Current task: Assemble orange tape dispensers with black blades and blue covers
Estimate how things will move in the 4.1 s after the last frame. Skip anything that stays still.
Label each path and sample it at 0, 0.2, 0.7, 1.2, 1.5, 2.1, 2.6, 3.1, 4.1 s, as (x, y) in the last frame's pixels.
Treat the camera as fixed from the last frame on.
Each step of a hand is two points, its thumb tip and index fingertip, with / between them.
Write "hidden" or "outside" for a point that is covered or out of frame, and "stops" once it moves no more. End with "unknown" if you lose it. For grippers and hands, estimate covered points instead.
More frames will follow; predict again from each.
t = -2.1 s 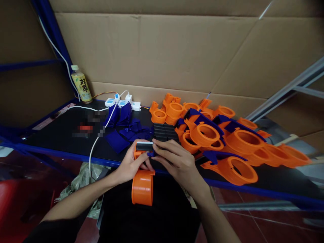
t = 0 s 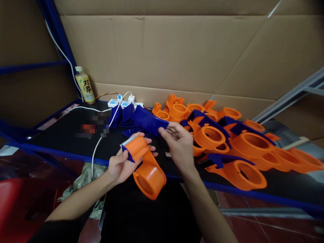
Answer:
orange tape dispenser body: (145, 166) (148, 157) (149, 156) (149, 156) (149, 156) (145, 155) (143, 153) (150, 165) (147, 157)
curved blue cover: (149, 122) (161, 131) (153, 141) (152, 140) (152, 140) (152, 146) (155, 153) (166, 169) (157, 154)
left hand: (127, 149)/(141, 135) (128, 137)/(139, 125) (132, 138)/(134, 124) (131, 137)/(135, 124) (130, 136)/(135, 124) (138, 147)/(130, 126) (144, 159)/(137, 132) (156, 188)/(150, 146) (147, 157)/(140, 129)
right hand: (160, 129)/(161, 125) (176, 137)/(180, 132) (168, 144)/(167, 133) (167, 144)/(165, 133) (167, 144)/(165, 134) (165, 150)/(162, 142) (151, 162)/(152, 139) (161, 157)/(160, 151) (156, 165)/(157, 140)

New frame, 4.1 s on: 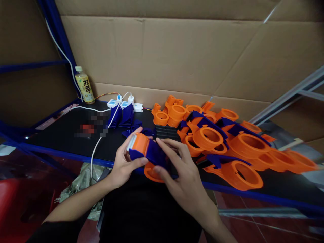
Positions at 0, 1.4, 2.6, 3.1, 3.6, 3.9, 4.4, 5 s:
orange tape dispenser body: (147, 157) (148, 159) (151, 138) (146, 113) (146, 116) stops
curved blue cover: (156, 154) (149, 139) (157, 124) hidden hidden hidden hidden hidden
left hand: (146, 157)/(140, 129) (141, 148)/(130, 132) (137, 143)/(126, 123) (139, 143)/(141, 133) (141, 144)/(144, 136) (142, 145)/(146, 137) stops
right hand: (155, 165)/(156, 140) (147, 172)/(157, 141) (147, 144)/(159, 117) (140, 108)/(147, 107) (140, 113)/(149, 110) (139, 114)/(148, 111) (149, 108)/(154, 109) (159, 117)/(159, 115)

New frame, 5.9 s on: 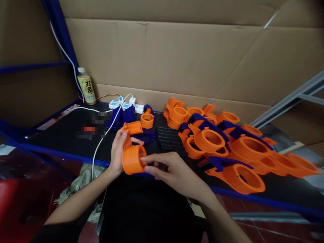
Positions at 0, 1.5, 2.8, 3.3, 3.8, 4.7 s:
orange tape dispenser body: (133, 153) (150, 170) (153, 180) (154, 179) (156, 179) (152, 172)
serrated metal blade: hidden (170, 157) (164, 152) (162, 149) (161, 147) (155, 139)
left hand: (126, 131)/(131, 127) (146, 142)/(147, 133) (156, 158)/(157, 144) (155, 153)/(155, 142) (154, 152)/(154, 141) (147, 141)/(151, 141)
right hand: (146, 166)/(141, 164) (180, 158)/(176, 159) (172, 155)/(168, 154) (175, 149)/(171, 148) (190, 157)/(182, 151) (174, 155)/(174, 149)

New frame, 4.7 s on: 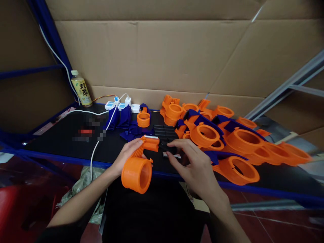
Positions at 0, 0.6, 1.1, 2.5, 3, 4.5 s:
orange tape dispenser body: (138, 167) (144, 175) (138, 166) (134, 170) (134, 170) (132, 176)
serrated metal blade: (151, 137) (158, 141) (147, 133) hidden hidden hidden
black plastic blade holder: (171, 146) (156, 145) (147, 137) (143, 139) (142, 139) (145, 143)
left hand: (143, 140)/(147, 139) (150, 148)/(154, 142) (139, 139)/(146, 137) (141, 139)/(146, 146) (140, 139)/(146, 145) (143, 142)/(150, 144)
right hand: (169, 152)/(169, 146) (161, 152)/(158, 148) (159, 155)/(151, 146) (147, 140)/(145, 143) (144, 139)/(143, 143) (155, 154)/(155, 138)

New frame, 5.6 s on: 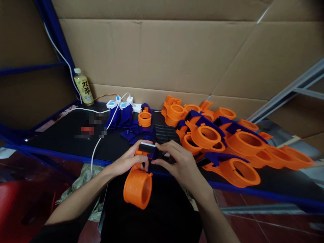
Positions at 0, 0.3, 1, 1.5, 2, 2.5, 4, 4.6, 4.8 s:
orange tape dispenser body: (139, 180) (141, 176) (136, 173) (135, 168) (144, 163) (148, 166) (145, 170) (147, 168) (143, 165)
curved blue cover: (127, 115) (127, 115) (126, 116) (127, 108) (142, 145) (153, 154) (157, 177) (155, 164) (143, 149)
serrated metal blade: (148, 144) (145, 143) hidden hidden hidden hidden (130, 161) (129, 148) hidden
small blue side cap: (154, 153) (152, 153) (132, 148) (126, 145) (123, 142) (130, 147) (132, 179) (133, 160) (120, 148)
left hand: (148, 156)/(152, 142) (151, 157)/(150, 138) (136, 140)/(145, 138) (128, 137)/(139, 133) (128, 137)/(135, 128) (133, 143)/(136, 131) (148, 192)/(146, 148) (145, 162)/(140, 138) (131, 144)/(128, 132)
right hand: (155, 159)/(155, 147) (153, 159)/(151, 145) (126, 108)/(130, 102) (135, 102)/(135, 94) (146, 153)/(145, 148) (150, 161)/(146, 144) (154, 164)/(158, 157) (157, 154)/(152, 148) (142, 188)/(142, 149)

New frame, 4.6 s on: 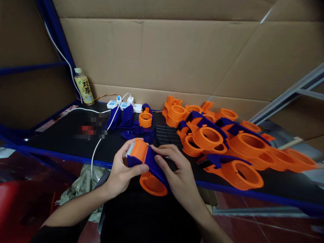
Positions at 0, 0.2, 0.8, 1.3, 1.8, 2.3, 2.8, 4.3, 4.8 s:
orange tape dispenser body: (148, 171) (144, 167) (161, 112) (157, 111) (156, 116) (158, 117) stops
orange tape dispenser body: (175, 114) (175, 114) (175, 114) (175, 114) (175, 114) (172, 110) hidden (141, 173) (143, 179)
curved blue cover: (156, 166) (144, 150) (164, 100) (163, 103) (163, 107) (162, 110) stops
small blue side cap: (134, 161) (120, 149) (156, 95) (155, 101) (156, 107) stops
left hand: (146, 164)/(141, 139) (131, 145)/(129, 133) (129, 138)/(137, 130) (138, 144)/(151, 143) (141, 145)/(155, 151) (143, 144)/(157, 152) (134, 139)/(139, 129) (148, 146)/(152, 148) (153, 152)/(156, 151)
right hand: (158, 155)/(153, 149) (143, 191)/(143, 151) (156, 123)/(168, 100) (156, 116)/(163, 102) (155, 119)/(158, 112) (176, 108)/(175, 105) (159, 113)/(157, 108) (173, 154)/(171, 155) (168, 153)/(166, 152)

